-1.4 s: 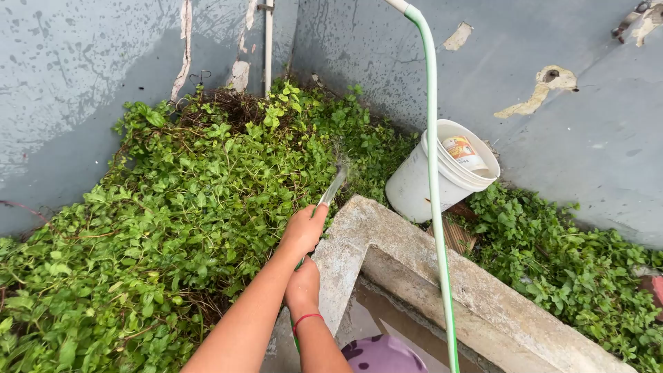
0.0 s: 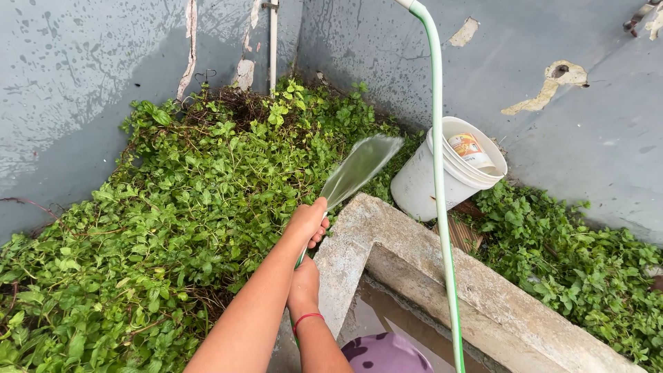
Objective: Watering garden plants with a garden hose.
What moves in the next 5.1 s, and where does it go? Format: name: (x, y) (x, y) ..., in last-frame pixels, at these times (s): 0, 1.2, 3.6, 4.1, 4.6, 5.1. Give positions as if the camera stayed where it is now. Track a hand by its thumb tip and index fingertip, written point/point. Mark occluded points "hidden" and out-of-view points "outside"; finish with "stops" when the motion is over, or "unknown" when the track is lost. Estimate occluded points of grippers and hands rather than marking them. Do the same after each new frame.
left hand: (323, 204)/(324, 224) (326, 198)/(328, 222) (314, 215)/(312, 233) (302, 209)/(306, 228) (300, 207)/(307, 225) (294, 206)/(302, 224)
right hand: (279, 259)/(284, 264) (294, 253)/(298, 260) unknown

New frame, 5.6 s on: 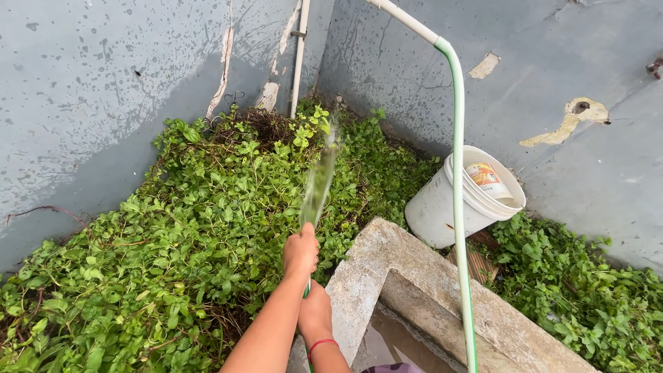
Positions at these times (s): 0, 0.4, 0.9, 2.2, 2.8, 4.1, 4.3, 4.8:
green and white garden hose: (308, 287) (309, 287) (309, 286) (298, 278) (292, 271) (298, 278) stops
left hand: (309, 228)/(315, 246) (313, 227)/(320, 245) (310, 228)/(317, 245) (290, 226)/(300, 239) (278, 208)/(289, 221) (296, 213)/(307, 230) stops
right hand: (288, 287)/(299, 290) (289, 288)/(301, 287) (289, 287)/(299, 290) (288, 281)/(289, 295) stops

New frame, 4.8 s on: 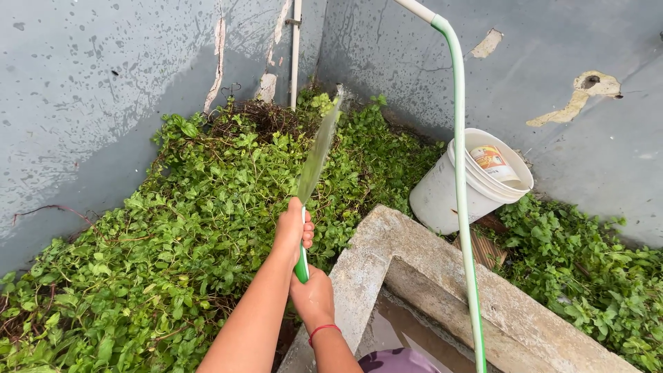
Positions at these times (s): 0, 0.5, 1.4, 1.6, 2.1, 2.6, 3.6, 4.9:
left hand: (298, 202)/(306, 218) (298, 201)/(307, 219) (290, 203)/(303, 218) (290, 204)/(303, 218) (292, 204)/(304, 218) (295, 203)/(304, 218) (303, 203)/(311, 220) (328, 211)/(329, 232)

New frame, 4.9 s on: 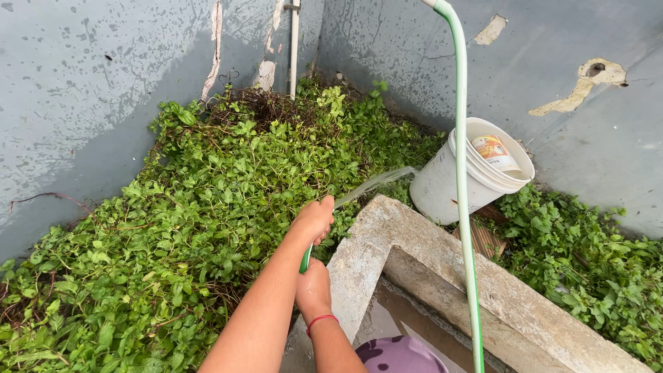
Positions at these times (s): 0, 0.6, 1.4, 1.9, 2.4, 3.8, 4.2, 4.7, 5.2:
left hand: (328, 201)/(329, 222) (323, 197)/(327, 218) (325, 196)/(328, 217) (326, 195)/(330, 216) (323, 193)/(329, 214) (313, 192)/(322, 210) (311, 192)/(320, 210) (307, 191)/(318, 208) (303, 191)/(315, 207)

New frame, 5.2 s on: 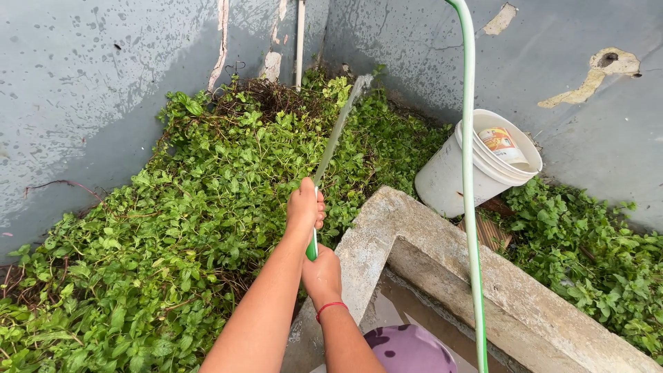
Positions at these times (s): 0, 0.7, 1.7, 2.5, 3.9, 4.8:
green and white garden hose: (312, 247) (312, 248) (309, 249) (310, 251) (311, 254) (303, 260)
left hand: (308, 182)/(320, 198) (304, 185)/(315, 200) (291, 189)/(305, 202) (293, 192)/(307, 205) (314, 193)/(322, 211) (318, 201)/(322, 223)
right hand: (297, 243)/(304, 263) (298, 245)/(306, 265) (297, 250)/(303, 264) (298, 252)/(304, 267) (296, 254)/(303, 271) (286, 263)/(294, 273)

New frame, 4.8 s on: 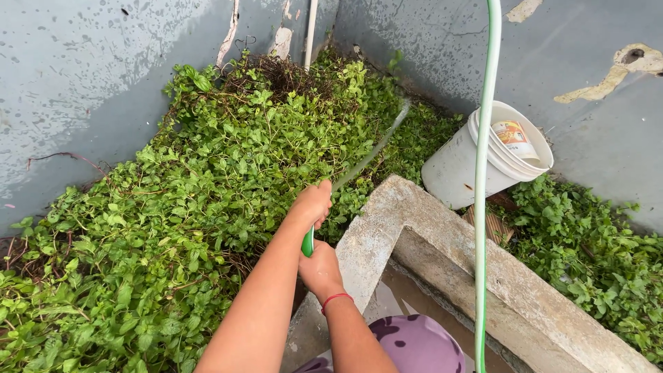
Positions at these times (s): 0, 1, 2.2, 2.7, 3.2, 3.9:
green and white garden hose: (308, 242) (312, 243) (330, 220) (336, 223) stops
left hand: (326, 184)/(328, 206) (325, 184)/(327, 211) (317, 169)/(330, 185) (328, 170)/(339, 188) (339, 170)/(346, 190) (344, 171)/(349, 192)
right hand: (291, 245)/(298, 255) (294, 245)/(302, 254) (315, 221)/(322, 230) (318, 223)/(326, 231) (317, 223)/(327, 234) (317, 224)/(330, 229)

